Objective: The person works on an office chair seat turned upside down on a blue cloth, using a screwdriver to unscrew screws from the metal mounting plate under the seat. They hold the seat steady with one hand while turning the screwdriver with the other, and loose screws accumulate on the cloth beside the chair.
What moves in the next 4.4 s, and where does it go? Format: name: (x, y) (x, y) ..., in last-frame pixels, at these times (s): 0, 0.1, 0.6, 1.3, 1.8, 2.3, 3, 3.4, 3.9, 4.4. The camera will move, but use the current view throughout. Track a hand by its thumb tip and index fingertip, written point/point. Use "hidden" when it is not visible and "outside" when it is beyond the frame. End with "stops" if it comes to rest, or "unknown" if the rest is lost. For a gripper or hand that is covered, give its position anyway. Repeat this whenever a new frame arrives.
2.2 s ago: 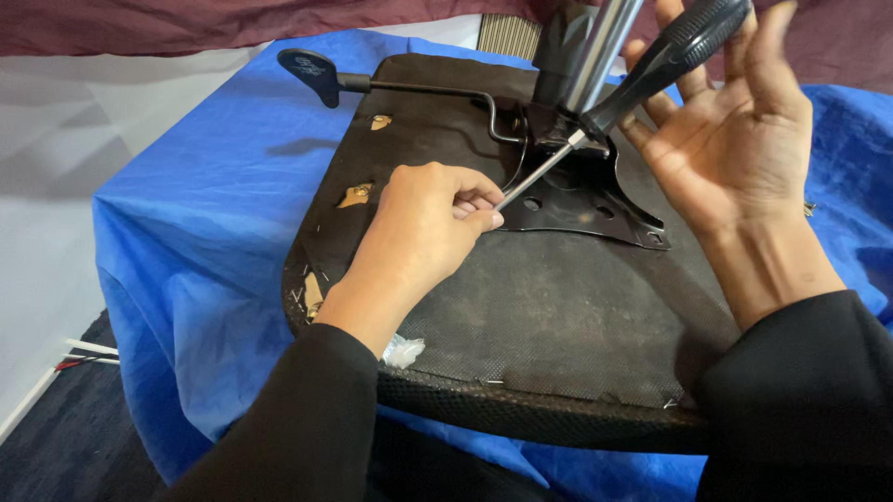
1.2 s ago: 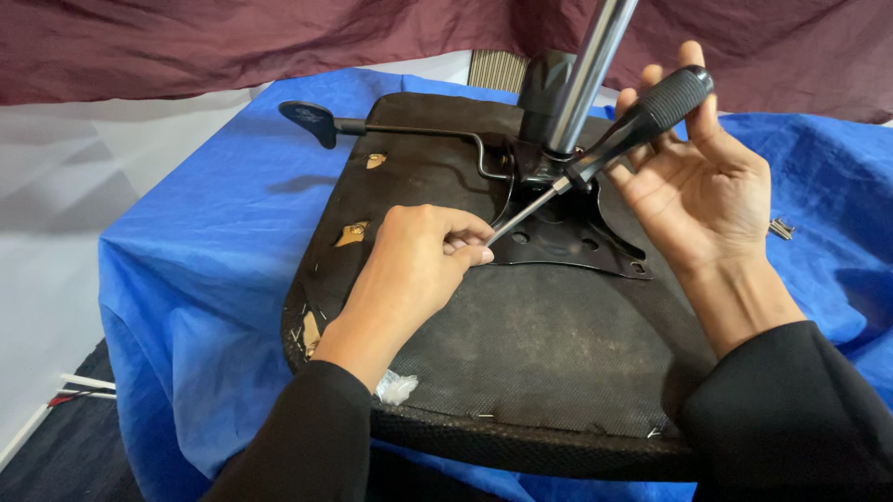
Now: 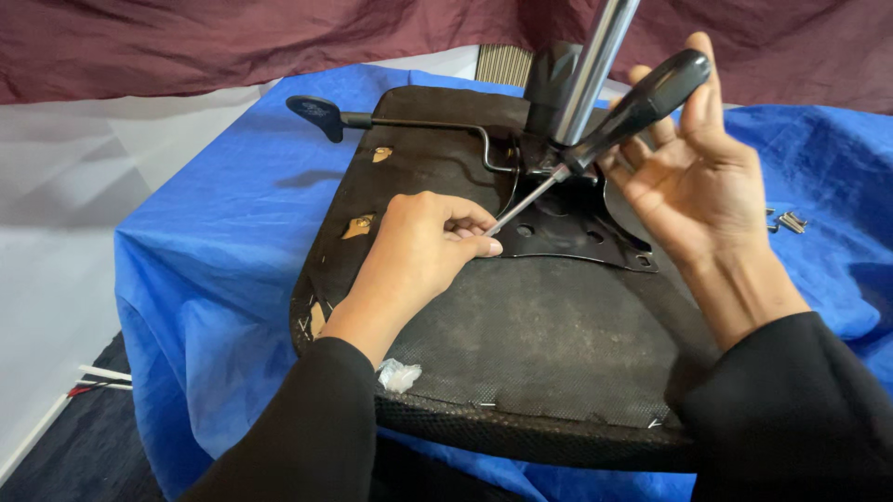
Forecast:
black-handled screwdriver: (611, 131) (609, 130) (619, 123) (623, 130) (618, 134) (616, 137) (627, 142) (626, 145) (617, 136) (613, 117)
left hand: (494, 252)/(492, 227) (494, 248)/(493, 226) (496, 247)/(497, 221) (496, 246)/(497, 221) (496, 249)/(495, 223) (497, 248)/(498, 223) (495, 250)/(496, 226) (495, 252)/(498, 226) (498, 249)/(496, 227) (515, 210)/(512, 200)
right hand: (705, 86)/(701, 37) (701, 94)/(692, 48) (716, 83)/(705, 36) (722, 92)/(706, 43) (712, 103)/(687, 66) (718, 91)/(676, 76) (718, 95)/(675, 71) (706, 94)/(688, 63) (686, 103)/(657, 95) (648, 91)/(624, 87)

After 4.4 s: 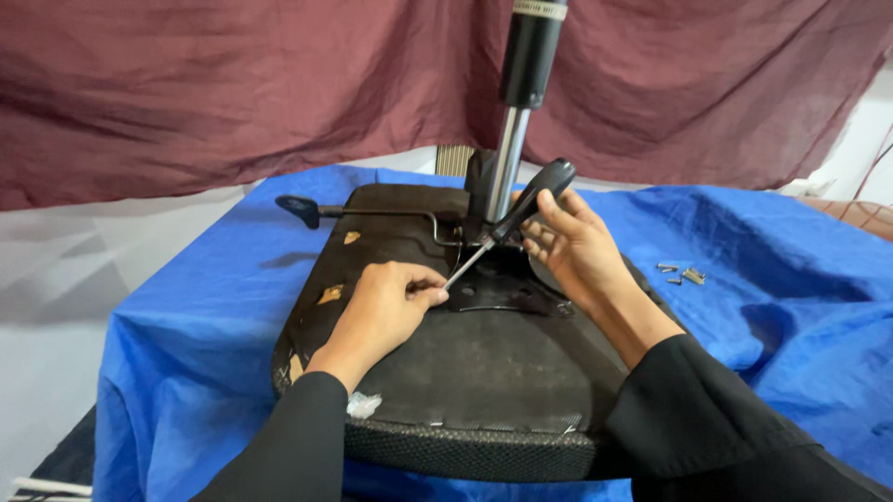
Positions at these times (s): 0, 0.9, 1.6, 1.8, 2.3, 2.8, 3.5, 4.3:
black-handled screwdriver: (522, 211) (595, 141) (684, 135) (686, 135) (688, 138) (672, 138) (671, 141) (668, 146)
left hand: (445, 294)/(445, 284) (577, 224)/(582, 227) (632, 260)/(607, 251) (645, 267)/(621, 252) (610, 216)/(619, 209) (628, 217)/(631, 213) (627, 218)/(626, 212) (625, 219)/(631, 218)
right hand: (544, 191)/(529, 185) (598, 148)/(597, 133) (679, 135)/(685, 131) (684, 137)/(686, 131) (698, 147)/(682, 135) (686, 144)/(666, 126) (671, 152)/(661, 140) (654, 165)/(657, 161)

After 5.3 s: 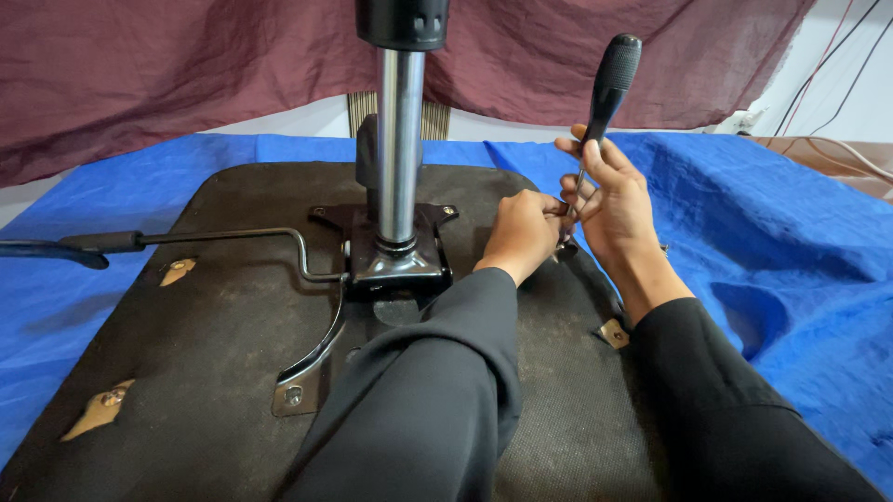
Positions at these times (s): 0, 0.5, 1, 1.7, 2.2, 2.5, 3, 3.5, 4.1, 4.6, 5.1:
right hand: (594, 147)/(578, 136) (593, 56)/(597, 81) (637, 55)/(608, 94) (598, 55)/(631, 39) (610, 59)/(627, 48) (593, 62)/(623, 36) (610, 58)/(610, 32) (616, 63)/(615, 31) (631, 51)/(623, 28) (614, 48)/(616, 34) (616, 42)/(623, 24)

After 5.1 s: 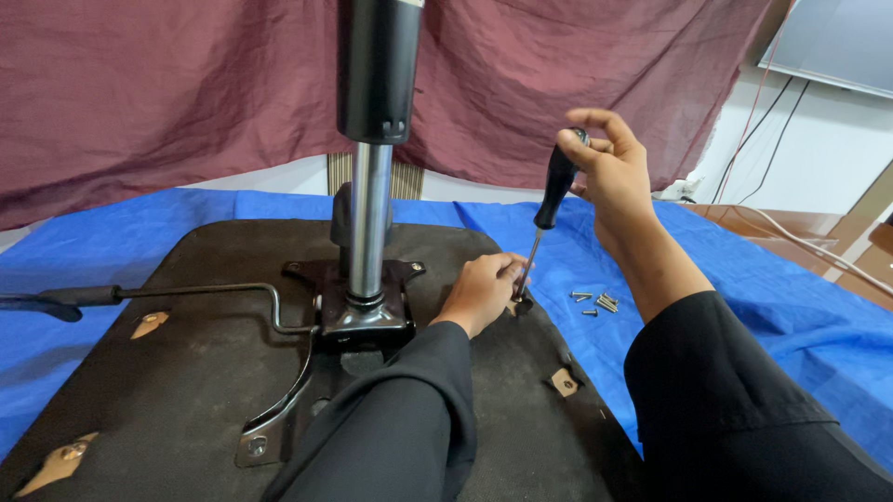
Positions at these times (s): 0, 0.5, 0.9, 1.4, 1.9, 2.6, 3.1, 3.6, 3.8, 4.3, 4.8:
left hand: (519, 262)/(529, 266) (510, 290)/(525, 274) (520, 294)/(532, 274) stops
right hand: (561, 133)/(566, 119) (591, 133)/(581, 123) (584, 140)/(578, 123) (557, 134)/(564, 122) (570, 137)/(570, 113) (559, 126)/(563, 114) (577, 130)/(574, 116) (569, 136)/(576, 121) stops

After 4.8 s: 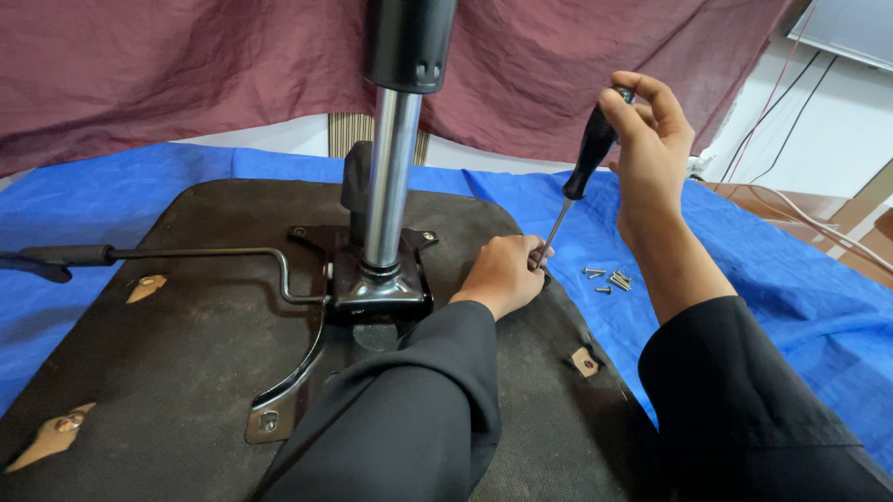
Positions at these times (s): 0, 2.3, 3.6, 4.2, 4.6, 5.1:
left hand: (536, 266)/(545, 256) outside (542, 262)/(546, 258) stops

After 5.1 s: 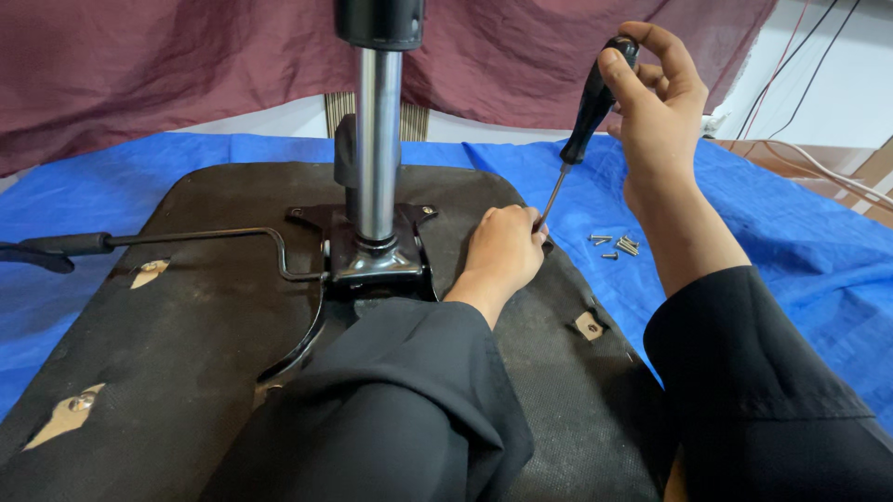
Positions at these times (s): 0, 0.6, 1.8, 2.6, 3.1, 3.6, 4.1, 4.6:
right hand: (603, 59)/(622, 29) (621, 59)/(636, 34) (615, 59)/(626, 31) (596, 60)/(614, 32) (615, 41)/(626, 30) (602, 51)/(617, 29) (620, 51)/(623, 22) (620, 49)/(618, 25)

